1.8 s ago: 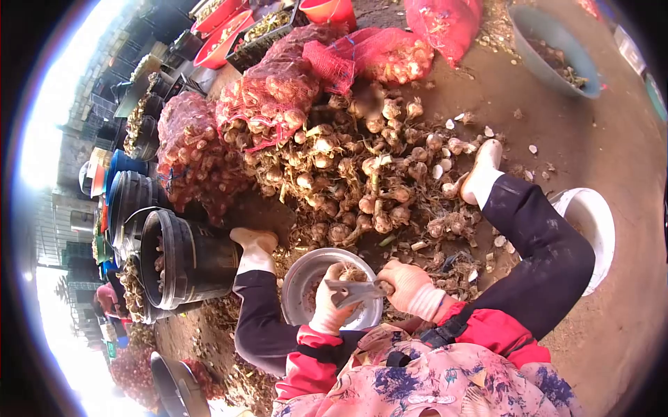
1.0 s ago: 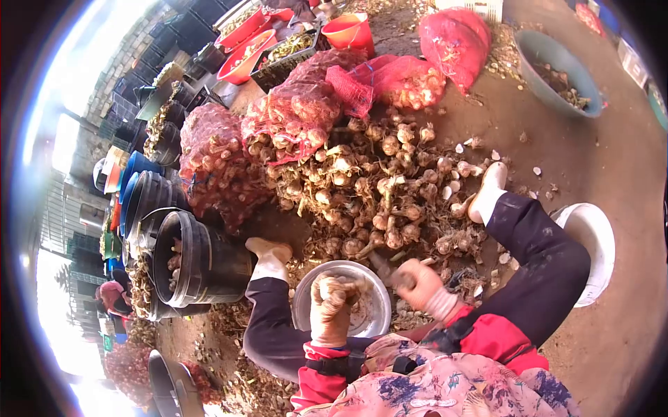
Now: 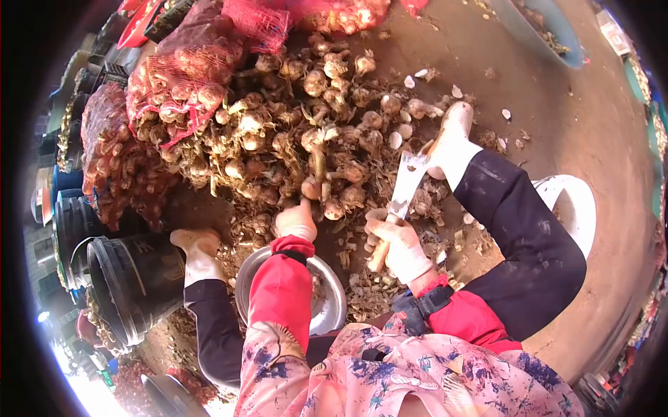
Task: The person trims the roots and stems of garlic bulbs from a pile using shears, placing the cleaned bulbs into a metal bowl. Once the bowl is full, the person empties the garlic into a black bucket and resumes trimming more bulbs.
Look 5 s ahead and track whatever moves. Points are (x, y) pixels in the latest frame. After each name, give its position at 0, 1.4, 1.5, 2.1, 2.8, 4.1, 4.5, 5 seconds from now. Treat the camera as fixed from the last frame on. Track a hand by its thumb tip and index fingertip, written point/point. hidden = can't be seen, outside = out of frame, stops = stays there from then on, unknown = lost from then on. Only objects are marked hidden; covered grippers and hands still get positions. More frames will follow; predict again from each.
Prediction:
wide-bladed trimming knife with wooden handle: (400, 203) (334, 277) (326, 306) (379, 218) (329, 296) (324, 313) (367, 236) (341, 237)
garlic bulb: (285, 230) (285, 230) (285, 230) (285, 230) (304, 291) (280, 307) (293, 317) hidden
garlic bulb: hidden (261, 226) (261, 226) (261, 226) (261, 226) (261, 226) (261, 226) (274, 248)
left hand: (304, 220)/(301, 204) (293, 343)/(271, 315) (280, 349)/(270, 320) (292, 255)/(269, 250) (315, 315)/(289, 261) (275, 328)/(275, 297) (303, 333)/(290, 304) (272, 225)/(254, 228)
right hand: (374, 223)/(372, 220) (348, 290)/(343, 280) (338, 309)/(331, 300) (364, 253)/(366, 245) (356, 285)/(349, 278) (328, 317)/(325, 302) (370, 264)/(369, 258) (340, 267)/(341, 260)

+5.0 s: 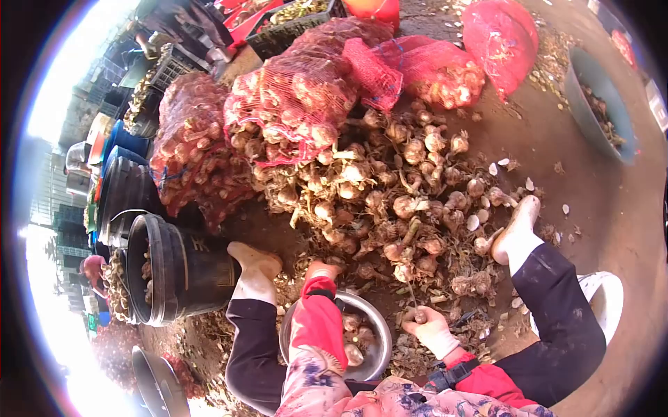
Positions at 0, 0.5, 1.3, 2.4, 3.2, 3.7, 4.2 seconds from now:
wide-bladed trimming knife with wooden handle: (413, 300) (388, 346) (427, 314) (419, 308) (453, 299) (394, 361) (421, 325)
garlic bulb: (347, 295) (374, 336) (362, 404) hidden hidden hidden hidden
garlic bulb: hidden hidden hidden hidden (400, 311) (393, 361) (358, 386)
left hand: (343, 272)/(323, 268) (387, 351)/(370, 317) outside/(352, 376) (322, 298)/(316, 290) (411, 336)/(407, 305) (414, 375)/(396, 348) (375, 396)/(357, 370)
right hand: (405, 326)/(407, 321) (402, 347)/(402, 335) (426, 330)/(426, 325) (414, 334)/(414, 326) (414, 328)/(414, 309) (414, 363)/(411, 352) (424, 339)/(425, 335)

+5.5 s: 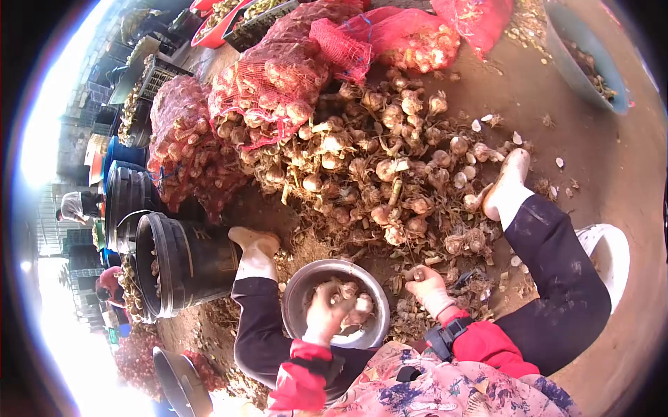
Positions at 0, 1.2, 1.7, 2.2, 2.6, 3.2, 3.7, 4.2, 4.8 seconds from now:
wide-bladed trimming knife with wooden handle: (415, 267) (400, 319) (377, 331) (387, 299) (421, 279) (435, 241) (388, 309) (435, 265) (420, 279)
garlic bulb with long stem: hidden (362, 310) (376, 325) (332, 332) (334, 335) hidden hidden hidden hidden
garlic bulb: hidden hidden hidden hidden hidden (372, 235) (380, 298) (372, 345) (346, 326)
left hand: (351, 295)/(339, 285) (386, 325)/(360, 293) (401, 335)/(374, 312) (346, 338)/(339, 321) (346, 346)/(344, 322) (380, 247)/(366, 230) (403, 314)/(381, 281) (398, 351)/(370, 327) (350, 342)/(342, 312)
right hand: (407, 284)/(408, 277) (408, 326)/(408, 312) (401, 323)/(396, 317) (395, 314)/(396, 302) (415, 301)/(413, 297) (407, 267)/(410, 256) (398, 313)/(396, 297) (431, 284)/(427, 276) (415, 294)/(415, 288)

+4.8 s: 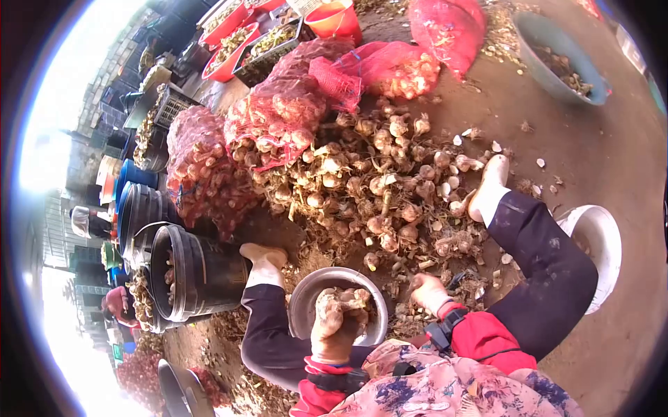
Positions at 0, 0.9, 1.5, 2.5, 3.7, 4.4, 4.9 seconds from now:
wide-bladed trimming knife with wooden handle: (412, 277) (436, 236) (401, 260) (397, 273) (436, 241) (370, 312) (404, 289)
garlic bulb: (377, 224) (385, 212) (369, 286) (327, 299) hidden hidden hidden
garlic bulb: hidden hidden hidden hidden (373, 240) (360, 300) (362, 314)
left hand: (342, 316)/(336, 292) (390, 207)/(377, 193) (383, 305)/(365, 272) (331, 311)/(332, 293) (383, 250)/(378, 239) (381, 320)/(356, 287) (388, 318)/(362, 297)
right hand: (409, 292)/(408, 286) (411, 255)/(415, 247) (385, 285)/(379, 276) (400, 285)/(399, 278) (413, 250)/(414, 242) (396, 311)/(388, 303) (419, 300)/(415, 293)

